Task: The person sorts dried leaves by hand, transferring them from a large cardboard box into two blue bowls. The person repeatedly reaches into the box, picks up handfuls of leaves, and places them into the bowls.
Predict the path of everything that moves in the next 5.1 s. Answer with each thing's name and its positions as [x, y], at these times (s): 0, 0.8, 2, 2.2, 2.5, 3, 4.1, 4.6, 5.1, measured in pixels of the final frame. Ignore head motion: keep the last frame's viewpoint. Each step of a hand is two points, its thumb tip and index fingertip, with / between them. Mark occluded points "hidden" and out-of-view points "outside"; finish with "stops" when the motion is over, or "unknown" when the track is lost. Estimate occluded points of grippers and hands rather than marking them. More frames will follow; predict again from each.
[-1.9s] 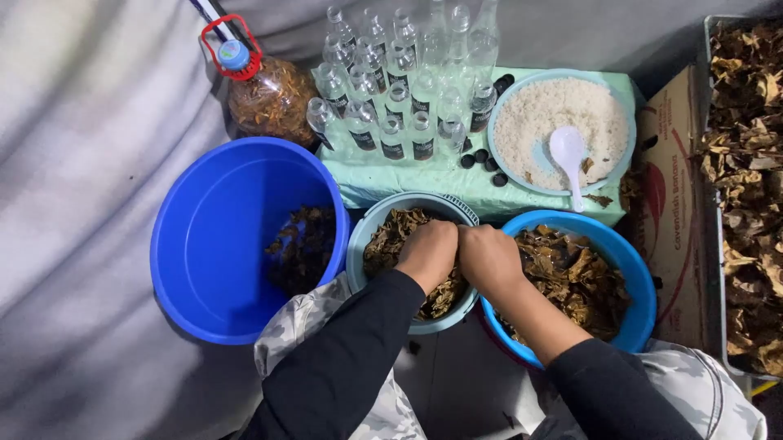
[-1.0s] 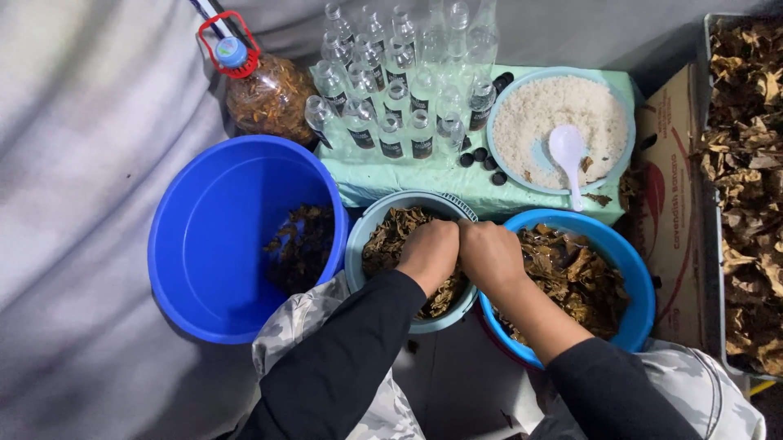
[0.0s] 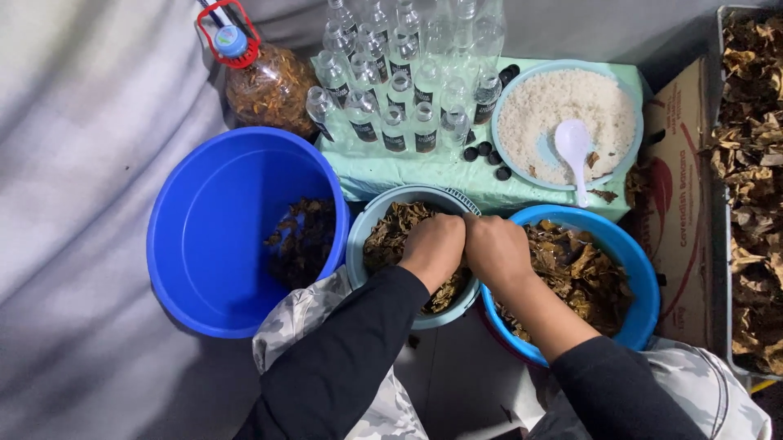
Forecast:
handful of dried brown leaves: [466, 238] [455, 234] [465, 239] [469, 238] [470, 236] [459, 237] [425, 198] [404, 212] [408, 216]
left hand: [452, 229]/[446, 247] [437, 224]/[440, 210] [446, 227]/[447, 223] [451, 223]/[448, 242] [449, 229]/[452, 217] [438, 222]/[439, 206] [402, 191]/[410, 183] [394, 214]/[387, 197] [389, 210]/[387, 223]
right hand: [472, 228]/[472, 233] [467, 226]/[467, 224] [472, 230]/[475, 226] [472, 229]/[477, 242] [465, 230]/[479, 251] [460, 238]/[465, 217] [442, 194]/[443, 191] [415, 201]/[413, 192] [420, 223]/[410, 196]

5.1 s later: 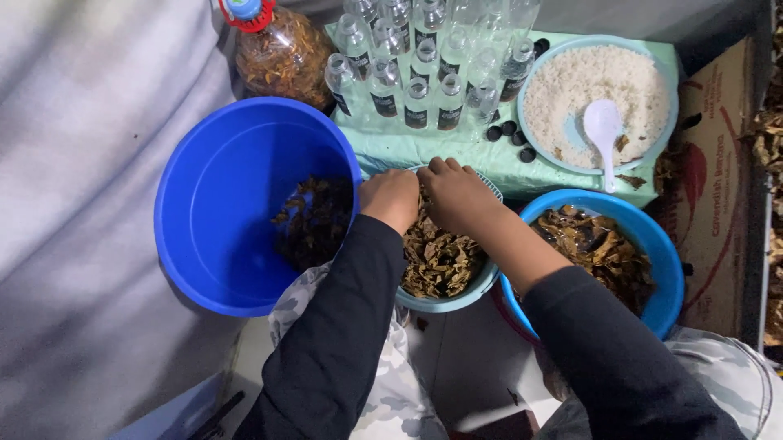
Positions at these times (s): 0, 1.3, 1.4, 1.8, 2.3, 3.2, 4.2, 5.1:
small bunch of dried brown leaves: hidden hidden hidden outside outside outside [782, 183] outside
left hand: [404, 191]/[401, 204] outside outside outside outside outside outside/[745, 182] outside/[762, 201]
right hand: [435, 206]/[426, 176] outside outside outside outside outside outside outside

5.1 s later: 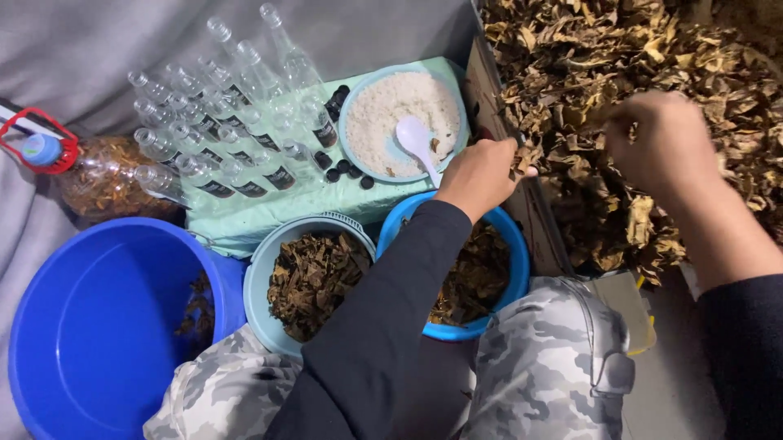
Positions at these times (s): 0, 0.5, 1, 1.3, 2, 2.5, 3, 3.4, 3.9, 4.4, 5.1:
small bunch of dried brown leaves: [524, 159] [459, 168] [349, 214] [313, 243] [324, 271] [332, 272] [337, 267] [349, 266] [329, 259] [343, 264] [333, 266]
left hand: [527, 169]/[501, 168] [453, 186]/[450, 180] [349, 197]/[355, 236] [311, 242]/[307, 244] [306, 269]/[304, 224] [315, 272]/[315, 291] [317, 268]/[318, 263] [329, 267]/[332, 281] [311, 258]/[312, 251] [326, 264]/[329, 276] [316, 267]/[319, 261]
right hand: [617, 124]/[600, 120] [531, 157]/[526, 151] [369, 227]/[365, 228] [350, 259]/[331, 258] [328, 283]/[307, 253] [337, 279]/[347, 276] [342, 274]/[337, 260] [348, 261]/[362, 264] [331, 261]/[325, 251] [334, 255]/[359, 270] [337, 257]/[337, 246]

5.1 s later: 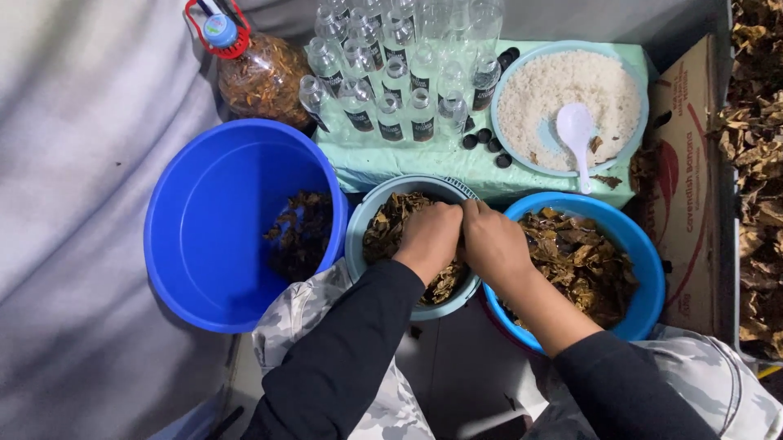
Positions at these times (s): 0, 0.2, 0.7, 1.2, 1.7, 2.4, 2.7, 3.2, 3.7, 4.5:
small bunch of dried brown leaves: [461, 232] [466, 231] [463, 227] [468, 231] [465, 235] [471, 236] [460, 233] [466, 233] [462, 232] [472, 220]
left hand: [444, 227]/[447, 222] [452, 218]/[448, 237] [441, 214]/[444, 208] [456, 221]/[448, 243] [455, 218]/[451, 221] [455, 219]/[457, 215] [439, 214]/[438, 222] [450, 221]/[447, 231] [445, 218]/[445, 212] [450, 218]/[449, 215]
right hand: [470, 225]/[472, 214] [466, 217]/[473, 228] [466, 222]/[466, 212] [469, 220]/[476, 228] [463, 219]/[467, 204] [460, 221]/[466, 229] [461, 225]/[463, 217] [465, 227]/[468, 224] [460, 235]/[465, 216] [475, 228]/[477, 209]

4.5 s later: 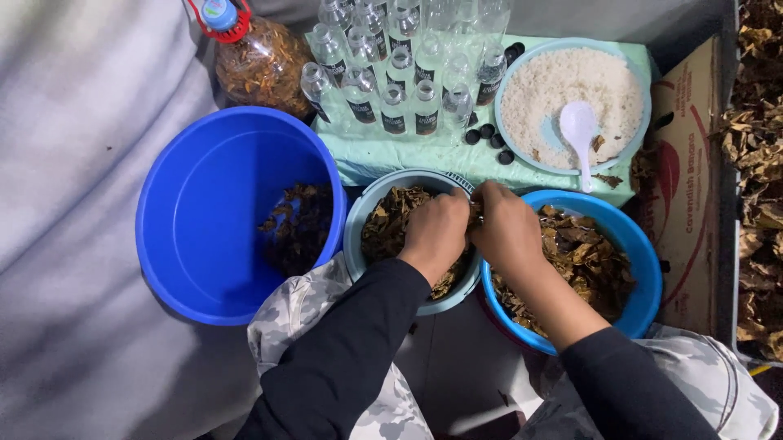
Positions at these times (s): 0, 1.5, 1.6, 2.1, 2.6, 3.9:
small bunch of dried brown leaves: [475, 213] [470, 228] [471, 227] [464, 227] [468, 226] hidden
left hand: [453, 210]/[451, 207] [452, 213]/[455, 211] [456, 218]/[459, 214] [448, 217]/[445, 227] [452, 224]/[452, 222] [475, 228]/[478, 195]
right hand: [478, 221]/[481, 202] [470, 224]/[473, 234] [471, 221]/[475, 237] [477, 215]/[472, 207] [468, 215]/[474, 209] [498, 251]/[495, 194]

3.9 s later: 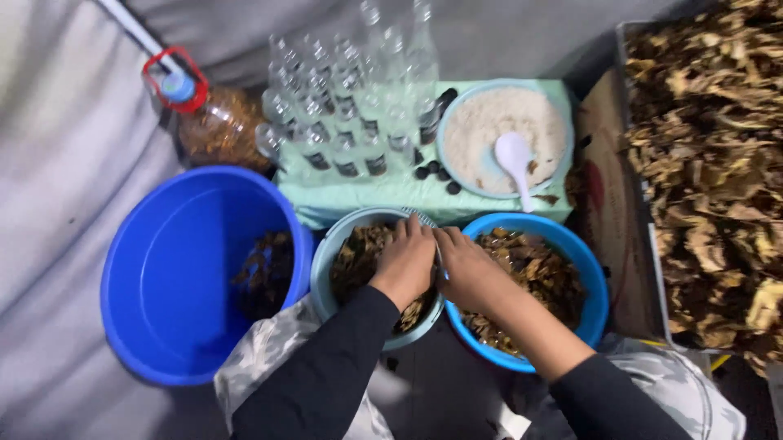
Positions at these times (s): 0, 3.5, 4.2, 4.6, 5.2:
long dried brown leaf: hidden hidden hidden outside [428, 278]
left hand: [423, 257]/[422, 228] [676, 151]/[641, 162] [700, 168]/[672, 166] [667, 175]/[641, 168] [408, 286]/[416, 255]

